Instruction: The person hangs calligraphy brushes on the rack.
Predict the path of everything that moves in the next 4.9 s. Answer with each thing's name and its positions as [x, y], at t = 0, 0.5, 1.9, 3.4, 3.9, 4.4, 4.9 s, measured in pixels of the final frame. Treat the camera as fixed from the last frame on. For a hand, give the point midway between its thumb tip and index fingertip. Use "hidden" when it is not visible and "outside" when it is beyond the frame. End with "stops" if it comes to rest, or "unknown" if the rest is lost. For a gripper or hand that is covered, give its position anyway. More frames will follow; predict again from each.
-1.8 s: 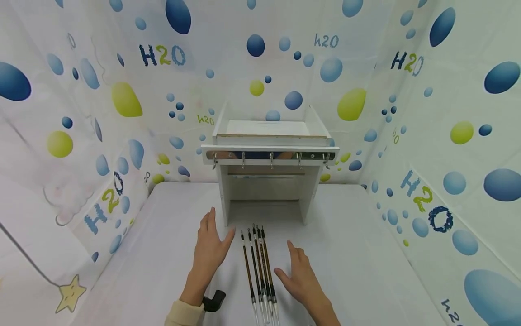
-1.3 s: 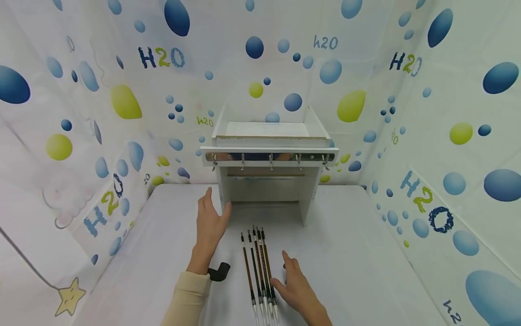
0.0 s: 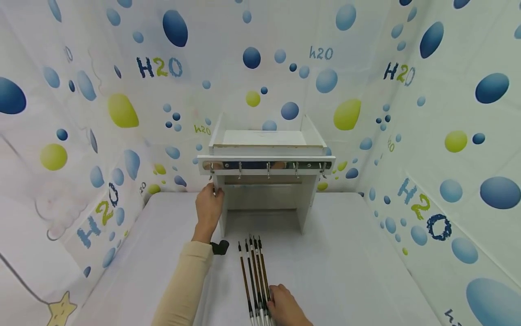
brown calligraphy brush: [267, 286] [265, 285] [274, 258] [314, 233] [316, 230] stops
right hand: [262, 301] [260, 299] [270, 281] [304, 252] [306, 249] stops

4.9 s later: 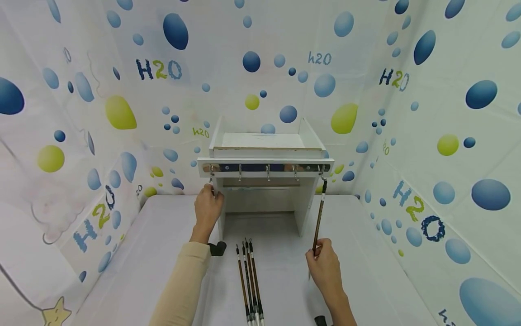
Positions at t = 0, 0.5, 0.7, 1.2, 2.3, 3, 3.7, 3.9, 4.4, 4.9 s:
brown calligraphy brush: [317, 230] [319, 231] [321, 232] [323, 233] [320, 230] [316, 224] [314, 220] [314, 221] [315, 216] [315, 216]
right hand: [308, 248] [310, 250] [312, 250] [316, 252] [311, 250] [307, 240] [303, 233] [302, 235] [306, 234] [288, 246]

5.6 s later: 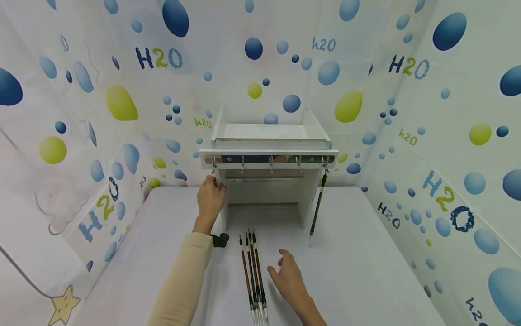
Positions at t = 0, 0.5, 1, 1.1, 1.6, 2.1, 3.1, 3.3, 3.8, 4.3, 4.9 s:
brown calligraphy brush: [260, 277] [260, 277] [260, 278] [259, 278] [258, 279] [258, 279] [262, 272] [265, 267] [269, 258] [274, 252] [282, 243]
right hand: [268, 260] [256, 274] [253, 282] [253, 283] [251, 284] [250, 285] [256, 279] [259, 276] [264, 269] [269, 263] [276, 256]

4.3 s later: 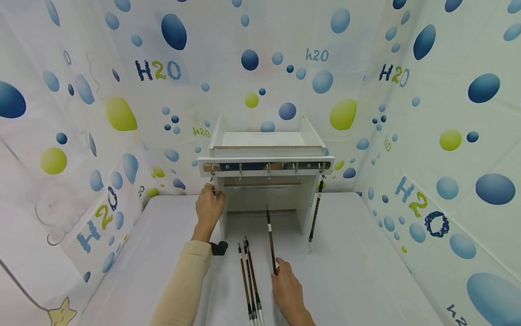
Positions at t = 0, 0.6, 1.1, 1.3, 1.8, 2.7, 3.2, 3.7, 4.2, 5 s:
brown calligraphy brush: [273, 256] [281, 247] [291, 234] [293, 230] [294, 226] [294, 224] [294, 222] [293, 219] [292, 215] [291, 212]
right hand: [268, 268] [275, 261] [284, 248] [285, 244] [287, 239] [287, 238] [287, 236] [285, 232] [284, 227] [283, 224]

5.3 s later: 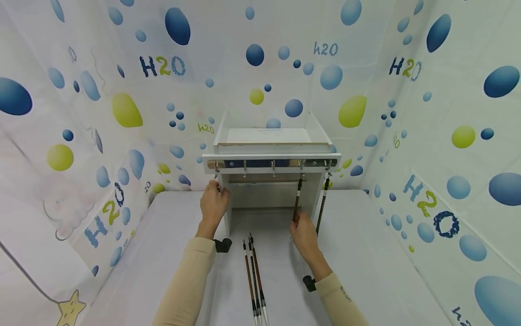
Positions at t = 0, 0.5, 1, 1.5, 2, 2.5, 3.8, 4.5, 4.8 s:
left hand: [216, 188] [216, 187] [216, 188] [216, 188] [216, 188] [216, 188] [215, 198] [229, 236] [235, 250]
right hand: [288, 220] [289, 210] [303, 193] [328, 163] [327, 158] stops

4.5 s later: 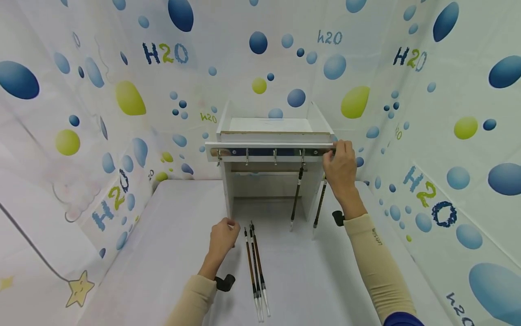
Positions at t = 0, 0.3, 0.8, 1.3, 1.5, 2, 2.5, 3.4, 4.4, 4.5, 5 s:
brown calligraphy brush: [252, 273] [252, 273] [252, 273] [252, 273] [252, 273] [252, 274] [249, 270] [259, 236] [272, 216] stops
left hand: [231, 224] [237, 238] [243, 253] [243, 255] [243, 254] [243, 254] [240, 245] [254, 213] [267, 197] stops

